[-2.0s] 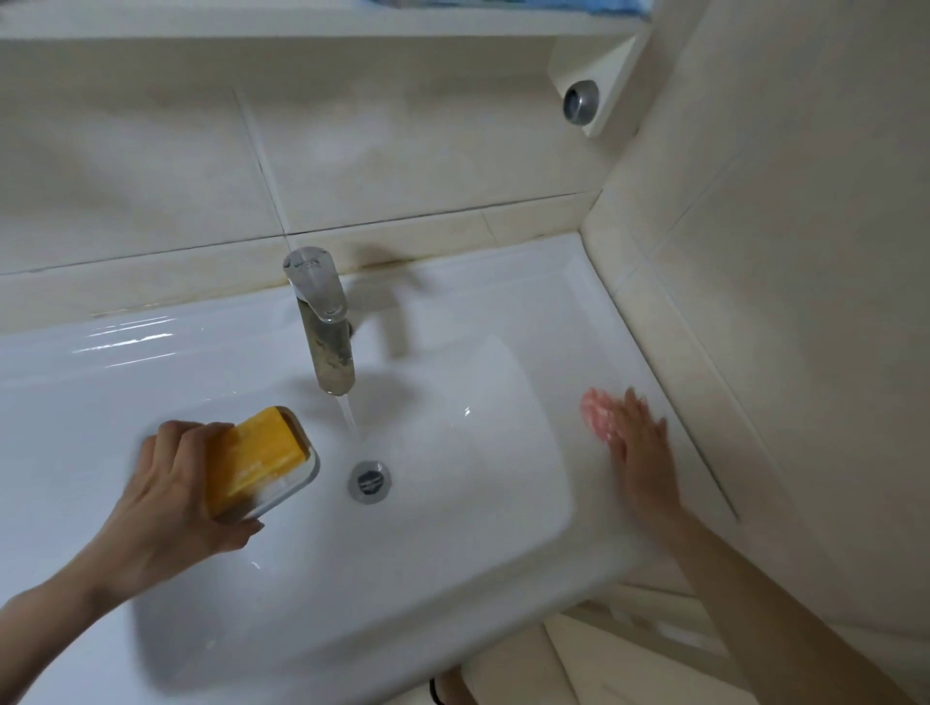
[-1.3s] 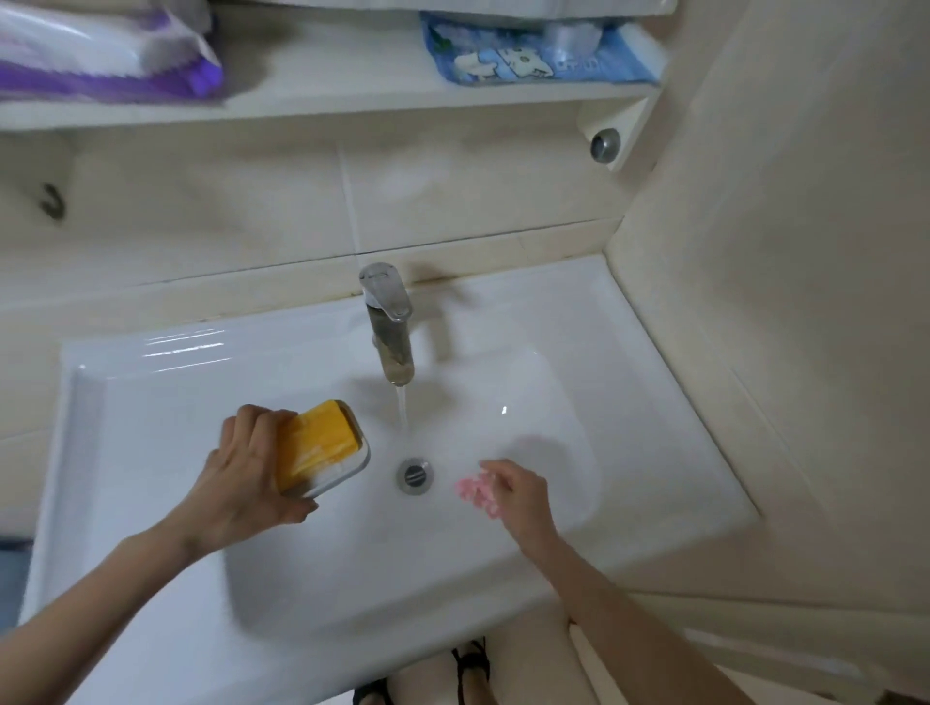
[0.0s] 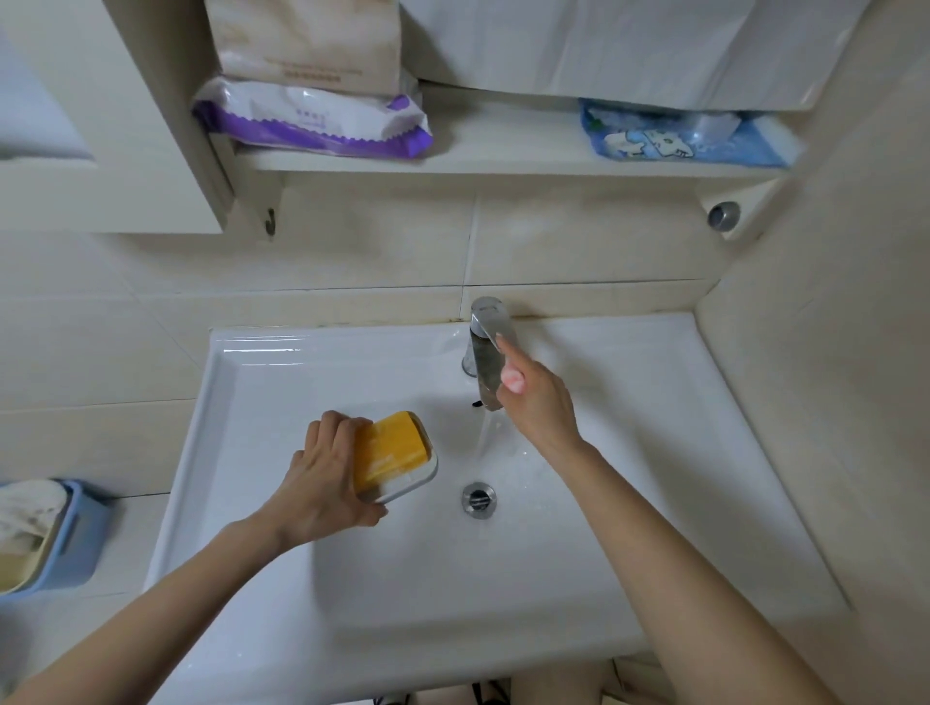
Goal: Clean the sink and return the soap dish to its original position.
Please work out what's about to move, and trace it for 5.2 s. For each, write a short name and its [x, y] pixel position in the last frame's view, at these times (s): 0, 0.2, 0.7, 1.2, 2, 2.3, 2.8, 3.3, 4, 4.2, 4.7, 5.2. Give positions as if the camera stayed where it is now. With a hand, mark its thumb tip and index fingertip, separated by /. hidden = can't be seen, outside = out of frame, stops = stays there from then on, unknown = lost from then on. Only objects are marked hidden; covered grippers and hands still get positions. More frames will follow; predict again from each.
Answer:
gray soap dish with yellow soap bar: [389, 456] [390, 453] [388, 461] [379, 455] [389, 448] [386, 450] [382, 447] [396, 440] [400, 439] stops
pink and white striped cloth: [513, 381] [514, 405] [477, 363] [476, 406] [499, 344] [471, 326] [524, 412] [539, 468] [532, 456] [521, 464] [545, 461] [536, 464]
right hand: [510, 386]/[502, 334] [502, 404]/[510, 359] [478, 379]/[489, 344] [487, 421]/[473, 391] [514, 330]/[505, 309] [461, 310]/[477, 281] [525, 412]/[525, 376] [530, 457]/[523, 440] [533, 446]/[536, 442] [517, 459]/[528, 449] [536, 432]/[536, 449] [538, 458]/[530, 440]

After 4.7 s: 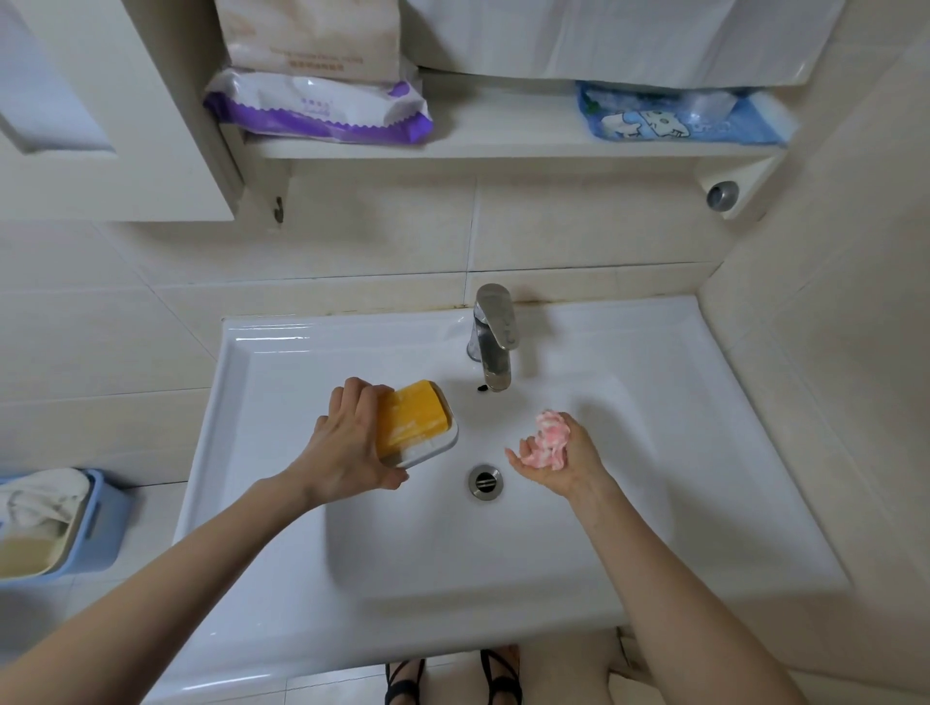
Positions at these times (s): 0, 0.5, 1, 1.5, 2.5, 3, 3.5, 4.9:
gray soap dish with yellow soap bar: [413, 423] [411, 427] [407, 421] [411, 413] [548, 97] [527, 96] stops
pink and white striped cloth: [548, 440] [539, 443] [537, 428] [525, 415] [573, 414] [547, 386] [471, 296] [516, 397]
left hand: [410, 482]/[390, 392] [408, 483]/[387, 394] [408, 479]/[384, 388] [412, 469]/[385, 368] [575, 139]/[572, 42] [426, 413]/[425, 403] [431, 405]/[435, 399] [449, 424]/[446, 409]
right hand: [539, 413]/[539, 429] [541, 438]/[533, 420] [547, 420]/[550, 403] [499, 397]/[531, 394] [573, 417]/[565, 400] [560, 382]/[562, 373] [483, 308]/[473, 276] [533, 402]/[517, 385]

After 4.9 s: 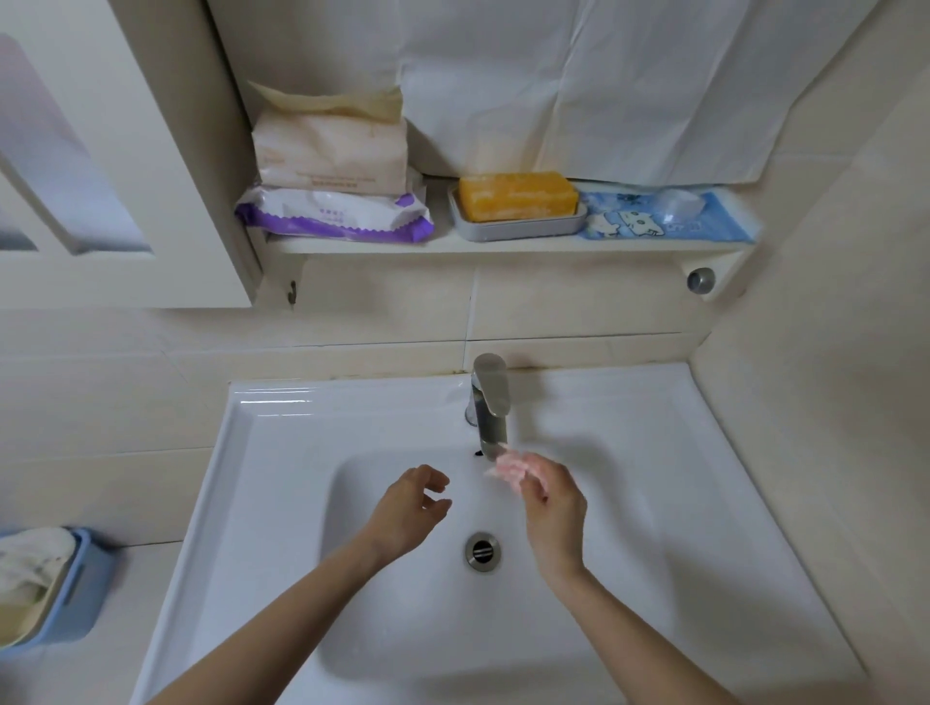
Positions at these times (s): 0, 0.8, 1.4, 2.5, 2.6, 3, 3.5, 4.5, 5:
pink and white striped cloth: [511, 470] [431, 462] [474, 505] [719, 414] [772, 395] outside outside hidden hidden
left hand: [445, 495]/[443, 479] [453, 467]/[440, 440] [466, 492]/[467, 520] unknown
right hand: [529, 474]/[512, 458] [418, 439]/[424, 443] [476, 492]/[509, 508] [713, 390]/[699, 360] [748, 380]/[733, 357] outside unknown

